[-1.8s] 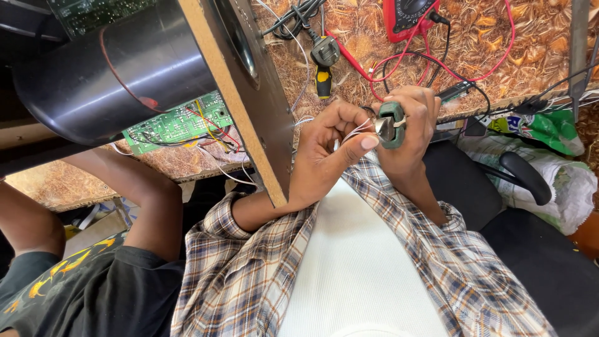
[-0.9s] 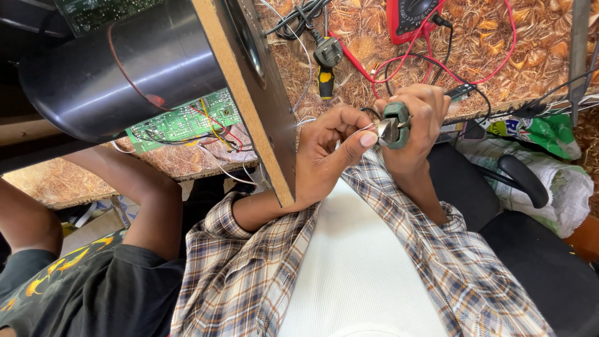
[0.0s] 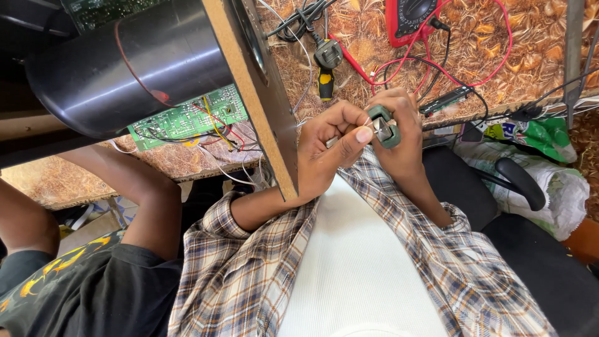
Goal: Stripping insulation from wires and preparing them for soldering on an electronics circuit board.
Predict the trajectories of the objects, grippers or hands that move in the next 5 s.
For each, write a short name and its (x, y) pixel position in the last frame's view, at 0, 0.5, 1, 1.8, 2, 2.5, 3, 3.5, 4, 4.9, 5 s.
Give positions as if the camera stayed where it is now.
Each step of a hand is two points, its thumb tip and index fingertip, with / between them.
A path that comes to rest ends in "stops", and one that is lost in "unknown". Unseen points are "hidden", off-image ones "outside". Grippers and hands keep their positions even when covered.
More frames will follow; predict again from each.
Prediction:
green-handled wire cutters: (384, 126) (388, 121) (366, 89) (362, 91) (362, 91) (362, 91) (356, 90) (410, 120) (395, 143) (392, 148) (392, 148)
thin white wires: (356, 129) (356, 126) (364, 124) (371, 124) (378, 133) (374, 140) (337, 153) (354, 160) (356, 169) stops
left hand: (366, 128)/(373, 130) (363, 125)/(371, 123) (350, 121)/(369, 125) (362, 130)/(368, 122) (373, 138)/(376, 130) (375, 149)/(379, 142) (362, 145)/(353, 154) (373, 145)/(373, 149) (376, 160)/(381, 159) (376, 166)/(380, 164) (376, 167)/(380, 163)
right hand: (362, 122)/(372, 110) (356, 126)/(361, 113) (368, 108)/(375, 74) (361, 105)/(360, 86) (402, 134)/(383, 117) (393, 154)/(389, 148) (346, 104)/(357, 72) (399, 135)/(383, 103) (370, 122)/(389, 105) (369, 129)/(385, 112) (368, 129)/(385, 112)

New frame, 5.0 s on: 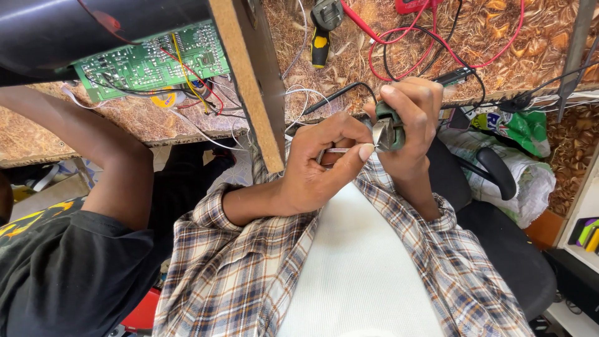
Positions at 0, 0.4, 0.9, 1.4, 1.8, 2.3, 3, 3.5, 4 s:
green-handled wire cutters: (388, 128) (393, 128) (385, 132) (390, 126) (373, 89) hidden hidden (340, 61) (369, 81)
thin white wires: (343, 150) (346, 147) (365, 147) (365, 142) (354, 142) (314, 166) (262, 148) stops
solder spool with yellow label: (163, 97) (163, 97) (163, 97) (163, 97) (163, 97) (163, 97) (154, 94) (172, 95) (167, 179)
left hand: (369, 148)/(374, 144) (370, 141)/(378, 142) (375, 134)/(383, 139) (369, 127)/(378, 134) (348, 128)/(363, 133) (322, 180)/(333, 172) (139, 116)/(142, 118) (159, 102)/(157, 104) (111, 188)/(117, 179)
right hand: (364, 106)/(386, 87) (366, 98)/(388, 90) (361, 143)/(369, 104) (354, 134)/(363, 110) (355, 91)/(367, 57) (361, 61)/(361, 27) (340, 67)/(359, 42) (336, 77)/(341, 49) (334, 138)/(335, 107)

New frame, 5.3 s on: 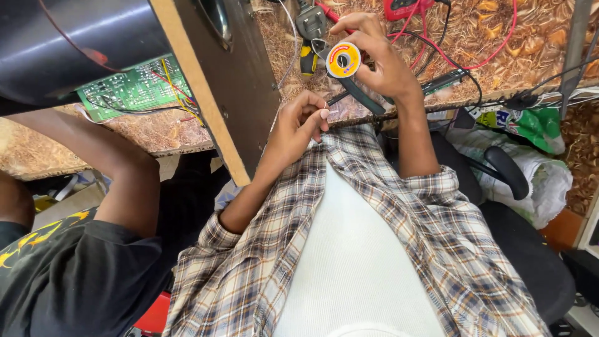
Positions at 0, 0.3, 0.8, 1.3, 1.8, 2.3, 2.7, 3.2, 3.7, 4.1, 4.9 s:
thin white wires: (323, 112) (321, 114) (321, 107) (332, 108) (324, 115) (319, 109) (319, 109) (320, 100) stops
soldering iron: hidden hidden hidden hidden hidden hidden hidden (434, 94) (398, 100) (396, 101) (392, 102)
left hand: (327, 110)/(327, 114) (322, 112)/(323, 117) (323, 104)/(323, 109) (329, 108)/(331, 107) (320, 100)/(321, 101) (320, 100)/(320, 103) (319, 94)/(321, 97) (323, 97)/(321, 104) (324, 93)/(323, 102) stops
right hand: (350, 62)/(336, 48) (370, 52)/(340, 36) (364, 68)/(372, 49) (339, 103)/(338, 98) (343, 117)/(342, 116) unknown

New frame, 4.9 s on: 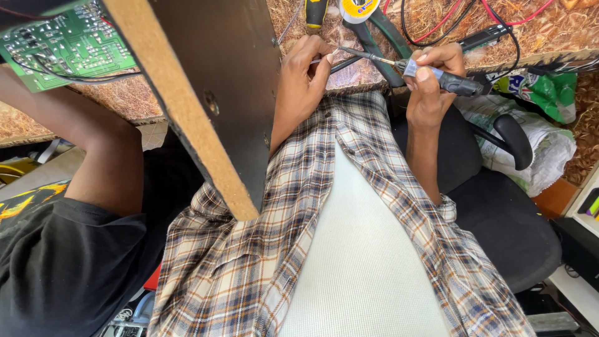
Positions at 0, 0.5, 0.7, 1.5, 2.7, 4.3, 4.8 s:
thin white wires: (320, 60) (320, 60) (320, 60) (319, 60) (318, 62) (364, 97) (360, 93)
soldering iron: (413, 68) (412, 69) (411, 70) (413, 60) (422, 62) (393, 68) (387, 70)
left hand: (328, 54)/(328, 65) (326, 55)/(325, 66) (327, 54)/(326, 65) (327, 54)/(326, 65) (323, 58)/(320, 69) (397, 90)/(394, 102) (394, 87)/(358, 99)
right hand: (424, 68)/(425, 63) (425, 71)/(423, 67) (423, 71)/(423, 66) (430, 57)/(427, 56) (442, 58)/(437, 60) unknown

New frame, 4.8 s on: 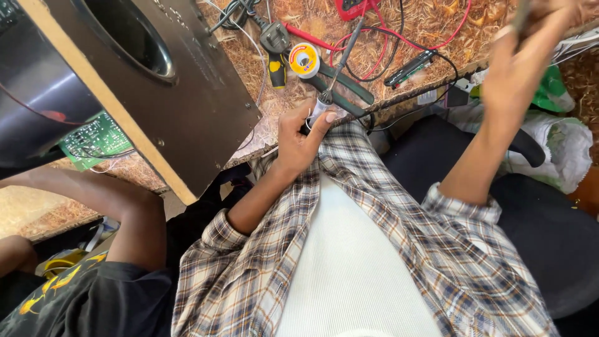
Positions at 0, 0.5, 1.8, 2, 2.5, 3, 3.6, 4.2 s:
thin white wires: (308, 123) (308, 119) (298, 127) (299, 125) (301, 127) (300, 123) (302, 141) (274, 155)
soldering iron: (323, 101) (322, 95) (315, 101) (315, 101) (315, 101) (315, 95) (318, 122) (321, 120)
long flat metal file: (520, 21) (372, 45) (379, 50) (372, 52) (361, 45) (351, 49) (373, 66) (372, 68)
left hand: (330, 112)/(310, 127) (328, 106)/(323, 119) (316, 113)/(327, 125) (317, 112)/(327, 123) (327, 117)/(324, 124) (316, 110)/(318, 125) (322, 137)/(328, 143) (314, 129)/(330, 148)
right hand: (528, 22)/outside (383, 105)/(389, 70) (382, 108)/(396, 71) (375, 115)/(389, 80) (372, 103)/(378, 66) (365, 110)/(366, 74) (391, 117)/(390, 76) (395, 115)/(382, 77)

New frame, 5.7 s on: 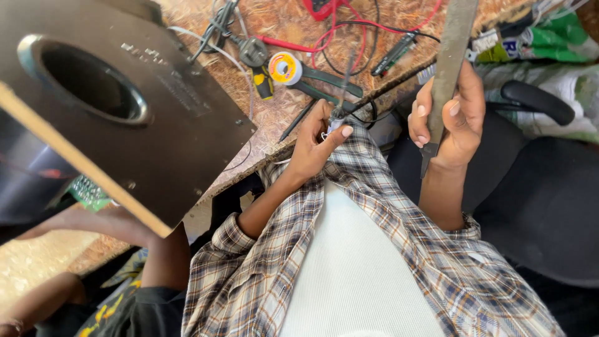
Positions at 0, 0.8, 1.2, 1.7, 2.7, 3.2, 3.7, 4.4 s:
thin white wires: (283, 161) (376, 134) (404, 125) (408, 118) (411, 118) (410, 125) (417, 123) (417, 117)
soldering iron: (336, 120) (472, 86) (464, 85) (462, 78) (463, 79) (466, 81) (468, 90) (465, 84)
long flat metal file: (447, 70) (539, 86) (528, 47) (502, 42) (513, 38) (529, 33) (527, 63) (507, 39)
left hand: (347, 127)/(324, 131) (468, 91)/(477, 103) (467, 91)/(464, 94) (461, 85)/(459, 84) (468, 86)/(459, 88) (470, 87)/(463, 87) (459, 86)/(472, 103) (459, 81)/(469, 104)
right hand: (452, 104)/(450, 53) (518, 120)/(547, 83) (514, 89)/(532, 57) (494, 88)/(505, 58) (502, 85)/(524, 58) (514, 67)/(533, 36) (517, 108)/(526, 81) (502, 86)/(509, 59)

